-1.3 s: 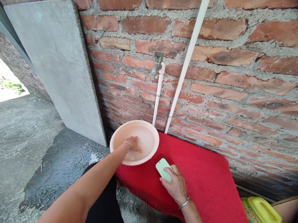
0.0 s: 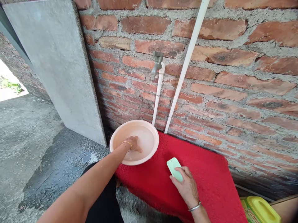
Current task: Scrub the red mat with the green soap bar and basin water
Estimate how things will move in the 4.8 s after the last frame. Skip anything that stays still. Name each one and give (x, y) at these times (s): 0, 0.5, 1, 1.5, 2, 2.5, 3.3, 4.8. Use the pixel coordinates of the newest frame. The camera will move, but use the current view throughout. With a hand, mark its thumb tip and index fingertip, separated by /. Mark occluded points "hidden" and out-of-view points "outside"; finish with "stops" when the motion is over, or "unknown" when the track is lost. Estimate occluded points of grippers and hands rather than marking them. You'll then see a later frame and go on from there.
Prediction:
green soap bar: (175, 169) (189, 164) (215, 175) (167, 169) (206, 166) (193, 173) (180, 170) (209, 162)
right hand: (173, 175)/(174, 170) (186, 167)/(188, 164) (208, 176)/(212, 175) (168, 177)/(167, 169) (201, 167)/(205, 166) (189, 179)/(192, 174) (177, 175)/(179, 171) (205, 163)/(209, 162)

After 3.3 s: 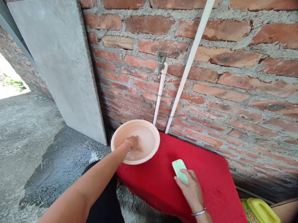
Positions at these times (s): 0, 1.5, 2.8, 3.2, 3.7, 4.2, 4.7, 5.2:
green soap bar: (180, 170) (210, 163) (212, 161) (208, 163) (166, 151) (209, 159) (186, 149) (186, 148)
right hand: (178, 176)/(179, 172) (206, 165)/(209, 164) (207, 162)/(211, 162) (202, 165)/(206, 164) (164, 156)/(165, 152) (204, 160)/(208, 159) (183, 153)/(186, 151) (184, 152)/(186, 150)

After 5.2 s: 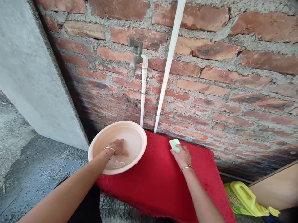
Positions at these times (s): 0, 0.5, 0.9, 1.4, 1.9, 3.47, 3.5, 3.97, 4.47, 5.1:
green soap bar: (175, 145) (196, 152) (153, 140) (200, 150) (156, 160) (220, 184) (217, 182) (151, 154) (194, 167) (180, 178)
right hand: (173, 150)/(175, 146) (192, 154)/(195, 153) (151, 145)/(154, 141) (195, 150)/(199, 150) (155, 166)/(156, 160) (212, 181)/(217, 182) (209, 179)/(214, 180) (148, 160)/(150, 156) (189, 170)/(193, 167) (178, 185)/(180, 179)

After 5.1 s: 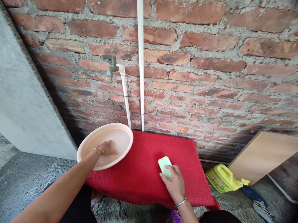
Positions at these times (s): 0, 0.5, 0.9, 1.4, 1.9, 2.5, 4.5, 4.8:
green soap bar: (166, 167) (196, 169) (150, 161) (145, 156) (151, 150) (162, 148) hidden (142, 143)
right hand: (164, 173)/(166, 167) (191, 171)/(195, 168) (148, 167)/(149, 162) (141, 162)/(143, 157) (146, 154)/(149, 151) (160, 153)/(163, 149) unknown

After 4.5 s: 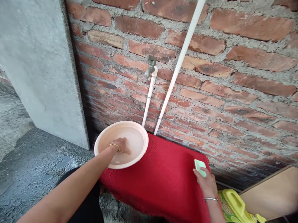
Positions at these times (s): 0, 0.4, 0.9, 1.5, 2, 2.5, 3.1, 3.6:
green soap bar: hidden (153, 147) (181, 154) (172, 150) (171, 148) (192, 156) (165, 144) (196, 156)

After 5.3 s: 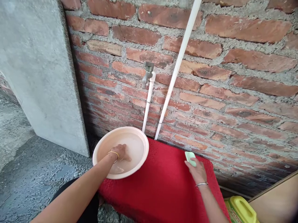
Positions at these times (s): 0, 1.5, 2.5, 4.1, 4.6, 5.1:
green soap bar: (190, 159) (161, 158) (165, 167) (210, 194) (201, 197) (217, 207)
right hand: (187, 160)/(190, 160) (160, 164)/(161, 160) (163, 172)/(165, 168) (206, 198)/(208, 195) (198, 202)/(200, 198) (211, 210)/(214, 207)

